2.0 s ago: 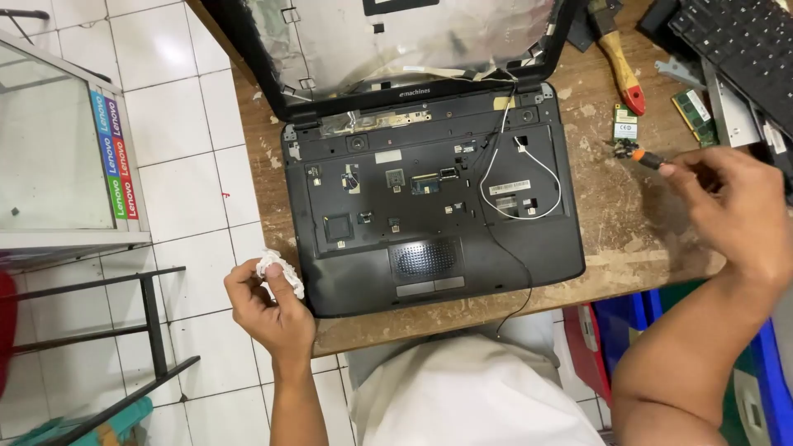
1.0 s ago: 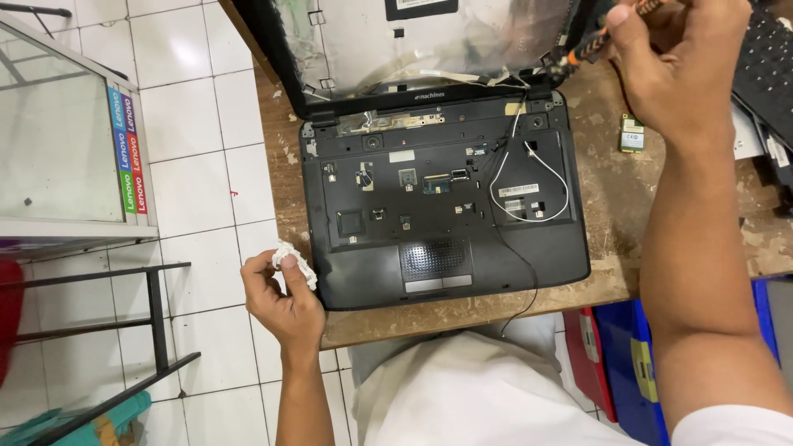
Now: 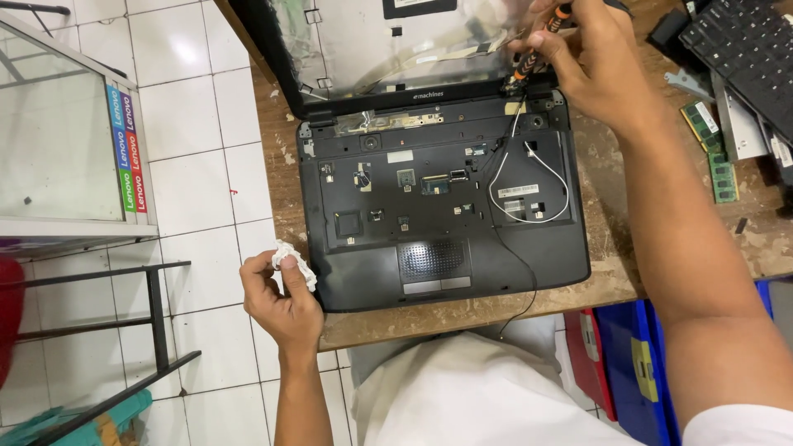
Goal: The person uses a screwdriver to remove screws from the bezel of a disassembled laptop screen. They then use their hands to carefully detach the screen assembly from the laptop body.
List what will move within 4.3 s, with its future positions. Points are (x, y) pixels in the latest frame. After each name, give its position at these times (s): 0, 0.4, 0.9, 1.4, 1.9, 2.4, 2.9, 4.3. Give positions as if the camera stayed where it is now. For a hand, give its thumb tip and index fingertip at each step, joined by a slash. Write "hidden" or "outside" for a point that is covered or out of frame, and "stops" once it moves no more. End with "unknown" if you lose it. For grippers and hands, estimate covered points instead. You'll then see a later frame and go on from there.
orange and black screwdriver: (535, 52) (529, 60) (527, 68) (521, 78) (523, 70) (524, 62) (525, 53) (526, 61)
crumpled white tissue: (294, 265) (297, 265) (477, 217) (600, 167) stops
left hand: (285, 260)/(276, 256) (288, 260)/(280, 257) (488, 219)/(473, 209) (588, 136)/(565, 153) (536, 74)/(529, 34) (535, 59)/(525, 31) (529, 53)/(534, 59) (545, 74)/(510, 60)
right hand: (534, 28)/(536, 18) (517, 48)/(536, 31) (531, 42)/(570, 36) (523, 63)/(555, 56) (531, 37)/(559, 35) (517, 42)/(541, 47) (537, 50)/(525, 43) (523, 48)/(547, 33)

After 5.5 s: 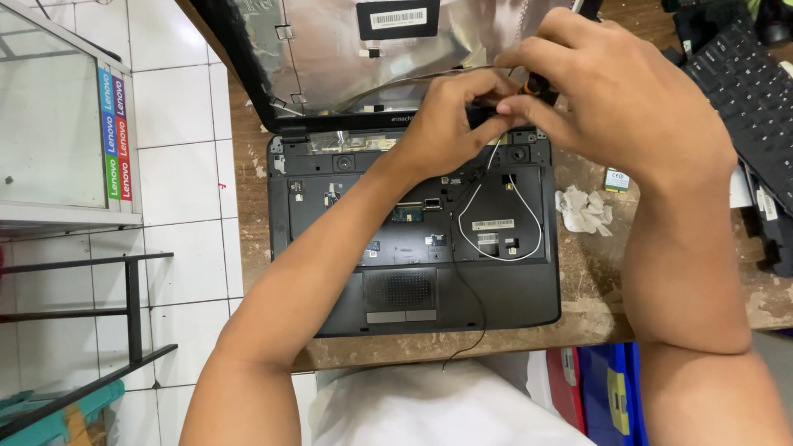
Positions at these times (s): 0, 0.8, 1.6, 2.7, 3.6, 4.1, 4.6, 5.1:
orange and black screwdriver: (529, 88) (515, 98) (512, 105) (524, 95) (520, 93) (520, 100) (521, 99) (528, 79)
left hand: (526, 117)/(520, 112) (510, 111)/(528, 93) (527, 120)/(515, 98) (525, 118)/(521, 103) (524, 118)/(511, 105) (526, 123)/(513, 107) (524, 124)/(514, 109) (514, 114)/(521, 86)
right hand: (511, 104)/(507, 62) (536, 90)/(523, 82) (517, 92)/(524, 79) unknown

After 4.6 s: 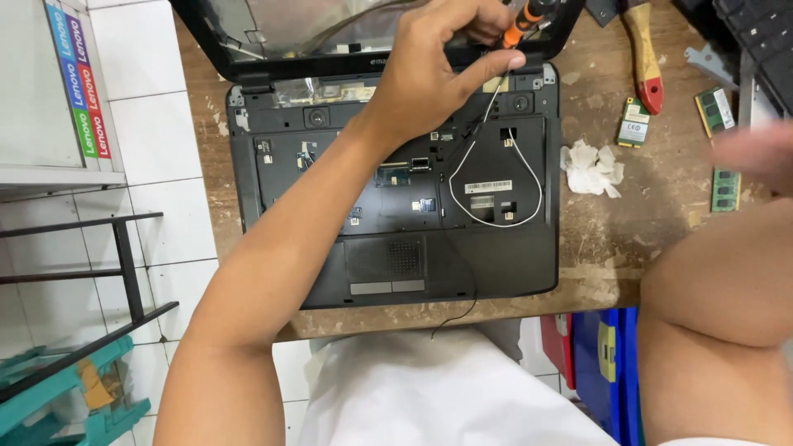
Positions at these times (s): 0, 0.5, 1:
orange and black screwdriver: (522, 22) outside (524, 18)
left hand: (523, 57)/(511, 37) (512, 44)/(523, 6) (527, 53)/(521, 27)

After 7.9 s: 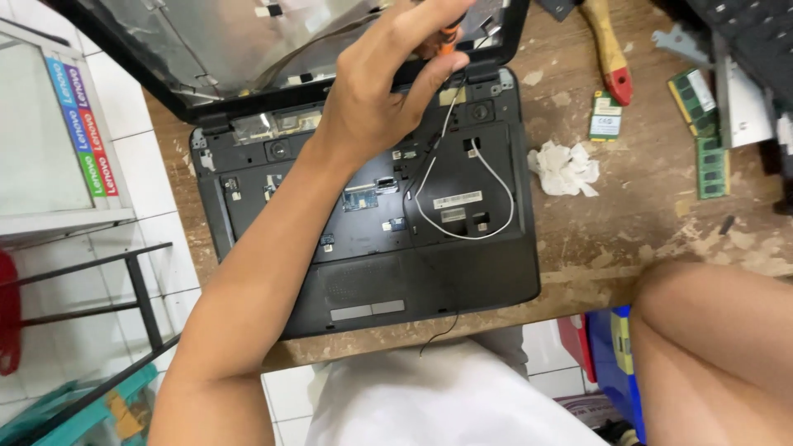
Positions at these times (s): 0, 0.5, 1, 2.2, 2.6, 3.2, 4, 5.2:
orange and black screwdriver: (449, 37) (456, 46) (461, 57) (456, 59) (456, 60) (451, 64) (445, 53) (457, 48)
left hand: (462, 54)/(461, 9) (474, 77)/(467, 1) (471, 91)/(457, 55) (467, 86)/(449, 71) (469, 89)/(452, 72) (467, 93)/(445, 80) (458, 74)/(442, 68) (459, 75)/(444, 69)

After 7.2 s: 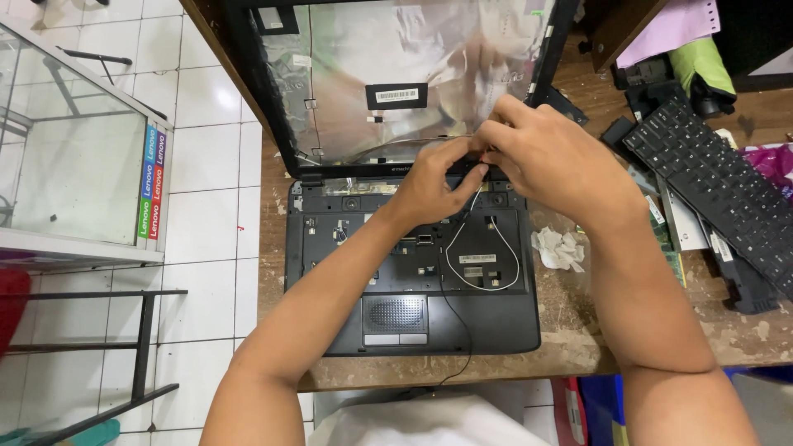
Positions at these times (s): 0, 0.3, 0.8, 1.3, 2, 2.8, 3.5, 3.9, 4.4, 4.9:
orange and black screwdriver: (486, 151) (485, 145) (489, 151) (485, 154) (494, 149) (487, 147) (517, 138) (563, 133) (554, 132) (533, 147)
left hand: (489, 167)/(492, 155) (490, 166)/(488, 154) (494, 171)/(491, 153) (487, 171)/(489, 151) (489, 171)/(483, 163) (485, 167)/(494, 153) (456, 149)/(472, 140) (474, 182)/(478, 171) (475, 173)/(474, 181) (477, 173)/(474, 180)
right hand: (490, 161)/(490, 152) (488, 159)/(496, 147) (490, 162)/(496, 147) (489, 153)/(493, 147) (480, 160)/(498, 142) (489, 155)/(489, 147) (532, 130)/(536, 128) (588, 105)/(607, 98) (572, 104)/(593, 107) (544, 133)/(562, 124)

